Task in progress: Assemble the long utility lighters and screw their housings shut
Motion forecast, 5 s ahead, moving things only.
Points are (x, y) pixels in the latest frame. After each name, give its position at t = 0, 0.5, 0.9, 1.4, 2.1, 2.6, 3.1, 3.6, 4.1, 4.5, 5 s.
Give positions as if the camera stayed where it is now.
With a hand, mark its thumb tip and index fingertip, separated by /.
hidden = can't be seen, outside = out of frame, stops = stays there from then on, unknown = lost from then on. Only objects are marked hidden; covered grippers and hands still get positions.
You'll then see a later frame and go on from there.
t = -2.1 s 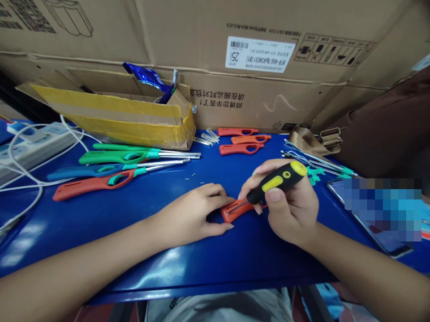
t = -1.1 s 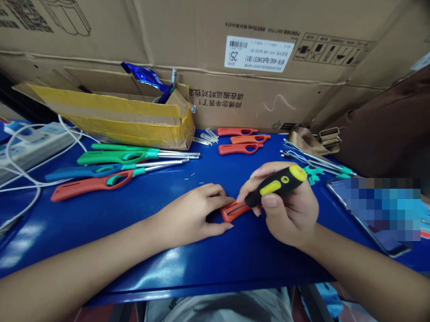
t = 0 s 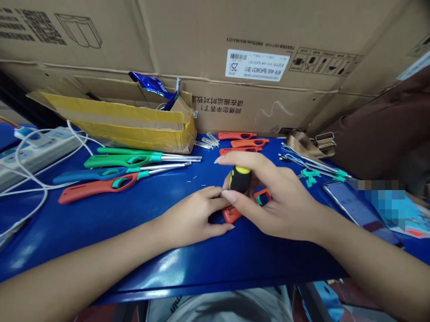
black and yellow screwdriver: (240, 179) (250, 187) (254, 186) (253, 188) (251, 181) (260, 188) (255, 187) (250, 186) (257, 194) (251, 187) (255, 190)
red long utility lighter: (257, 199) (259, 199) (258, 201) (256, 204) (257, 202) (242, 209) (254, 205) (250, 205) (240, 209) (253, 205) (240, 213)
left hand: (231, 225)/(237, 210) (232, 226)/(236, 214) (232, 226)/(236, 214) (233, 226)/(238, 212) (233, 227)/(238, 209) (233, 226)/(236, 213) (233, 226)/(236, 215) (233, 226)/(238, 209) (233, 225)/(237, 213) (233, 226)/(238, 219) (234, 227)/(239, 219)
right hand: (230, 199)/(217, 165) (233, 204)/(233, 171) (240, 198)/(235, 170) (255, 201)/(237, 170) (256, 195)/(235, 161) (245, 199)/(238, 171) unknown

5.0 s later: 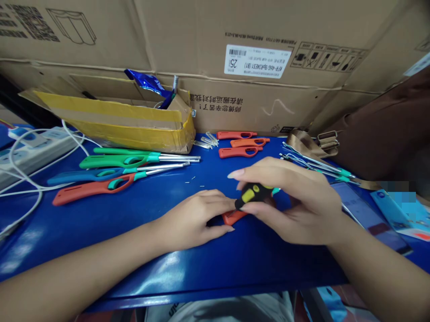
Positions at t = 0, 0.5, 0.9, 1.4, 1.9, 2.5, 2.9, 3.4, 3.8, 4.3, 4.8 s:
black and yellow screwdriver: (254, 193) (262, 189) (253, 192) (249, 191) (251, 195) (248, 198) (245, 187) (280, 158) (307, 135) (284, 150) (270, 155)
red long utility lighter: (239, 215) (237, 215) (250, 209) (249, 209) (238, 214) (235, 216) (248, 210) (286, 194) (245, 206) (242, 212) (228, 215)
left hand: (233, 229)/(239, 222) (233, 230)/(243, 217) (234, 230)/(242, 220) (234, 229)/(239, 219) (235, 228)/(241, 219) (235, 223)/(240, 223) (234, 224)/(238, 220) (233, 217)/(236, 225) (207, 220)/(226, 201) (218, 219)/(236, 201) (229, 232)/(235, 202)
right hand: (246, 206)/(233, 178) (246, 200)/(242, 168) (251, 201)/(240, 173) (252, 198)/(236, 172) (251, 200)/(237, 178) (239, 214)/(235, 187) (250, 200)/(230, 176) (243, 223)/(211, 218) (316, 130)/(323, 114) (284, 140)/(289, 146) (270, 148)/(265, 144)

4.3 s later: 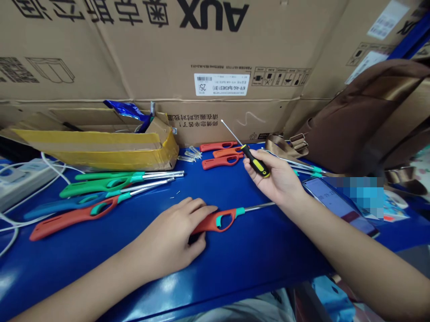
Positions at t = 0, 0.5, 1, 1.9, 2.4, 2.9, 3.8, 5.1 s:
black and yellow screwdriver: (252, 158) (243, 163) (267, 157) (257, 168) (258, 168) (257, 169) (263, 165) (275, 174)
red long utility lighter: (222, 220) (210, 224) (190, 215) (126, 173) (122, 179) (105, 181) stops
red lighter housing half: (222, 162) (222, 162) (222, 162) (222, 162) (222, 162) (222, 162) (222, 162) (221, 189)
left hand: (202, 230)/(219, 210) (213, 242)/(218, 212) (187, 224)/(199, 213) (118, 174)/(125, 174) (117, 179)/(124, 179) (158, 184)/(165, 180) (174, 185)/(177, 182) (182, 196)/(185, 198)
right hand: (249, 150)/(256, 154) (242, 157)/(236, 154) (260, 143)/(259, 146) (253, 155)/(251, 156) (252, 154)/(251, 156) (251, 156)/(249, 157) (259, 167)/(259, 163) (239, 198)/(239, 200)

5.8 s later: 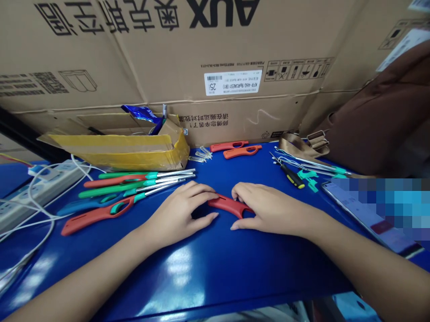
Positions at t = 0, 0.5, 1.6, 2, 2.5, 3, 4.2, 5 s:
red lighter housing half: (231, 207) (231, 213) (226, 222) (224, 221) (221, 206) (220, 196) (224, 195) (221, 191)
red lighter housing half: hidden hidden hidden hidden (225, 219) (226, 219) (228, 216) (233, 215)
left hand: (216, 215)/(220, 200) (214, 220)/(219, 207) (224, 234)/(225, 223) (220, 230)/(224, 221) (220, 226)/(222, 196) (222, 227)/(216, 180) (220, 221)/(227, 214) (219, 228)/(231, 214)
right hand: (234, 229)/(237, 206) (240, 229)/(239, 213) (239, 237)/(236, 221) (240, 231)/(242, 221) (240, 207)/(244, 209) (241, 196)/(241, 200) (240, 219)/(243, 217) (306, 161)/(305, 161)

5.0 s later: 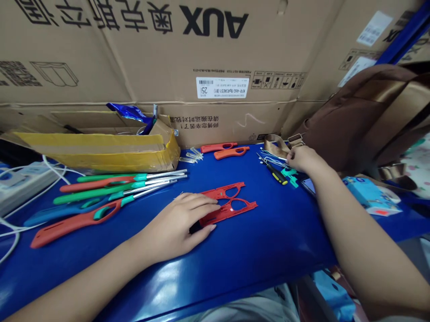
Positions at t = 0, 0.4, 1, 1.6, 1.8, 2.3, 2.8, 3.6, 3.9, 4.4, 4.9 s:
red lighter housing half: (227, 211) (225, 209) (216, 212) (214, 224) (215, 224) (217, 221) (214, 217) (214, 214) stops
metal lighter tube with igniter wires: (294, 159) (278, 147) (247, 196) (245, 189) (244, 189) (248, 195) (250, 203) (246, 205) (248, 200) (243, 204) (242, 205)
left hand: (214, 225)/(224, 210) (209, 221)/(221, 208) (204, 222)/(203, 217) (203, 208)/(204, 202) (206, 212)/(210, 205) (210, 236)/(207, 223) (204, 229)/(203, 221) (203, 225)/(204, 218) stops
right hand: (288, 161)/(287, 161) (275, 152)/(275, 150) (246, 199)/(249, 197) (239, 194)/(236, 196) (238, 193)/(236, 197) (248, 198)/(246, 199) (249, 208)/(251, 210) (247, 207)/(250, 208) (239, 206)/(242, 208) (239, 209)/(242, 212) (243, 203)/(243, 212)

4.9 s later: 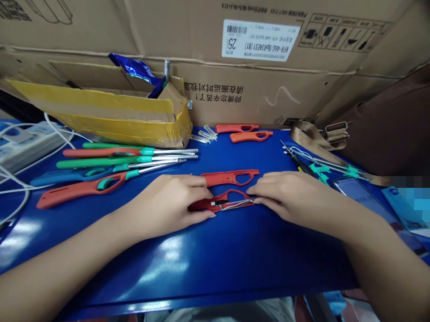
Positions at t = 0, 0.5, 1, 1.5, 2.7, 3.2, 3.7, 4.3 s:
metal lighter tube with igniter wires: (259, 199) (260, 200) (253, 199) (245, 202) (254, 200) (244, 203) (237, 200) (237, 200)
left hand: (210, 211)/(212, 203) (210, 211)/(213, 203) (209, 209)/(214, 200) (215, 204)/(217, 201) (213, 204)/(217, 201) (216, 193)/(222, 196) (222, 201)/(225, 193) (217, 206)/(220, 191)
right hand: (260, 197)/(257, 206) (257, 198)/(260, 206) (252, 198)/(255, 200) (247, 199)/(246, 202) (247, 204)/(244, 208) (235, 197)/(234, 199) (232, 195)/(228, 195) (235, 195)/(224, 196)

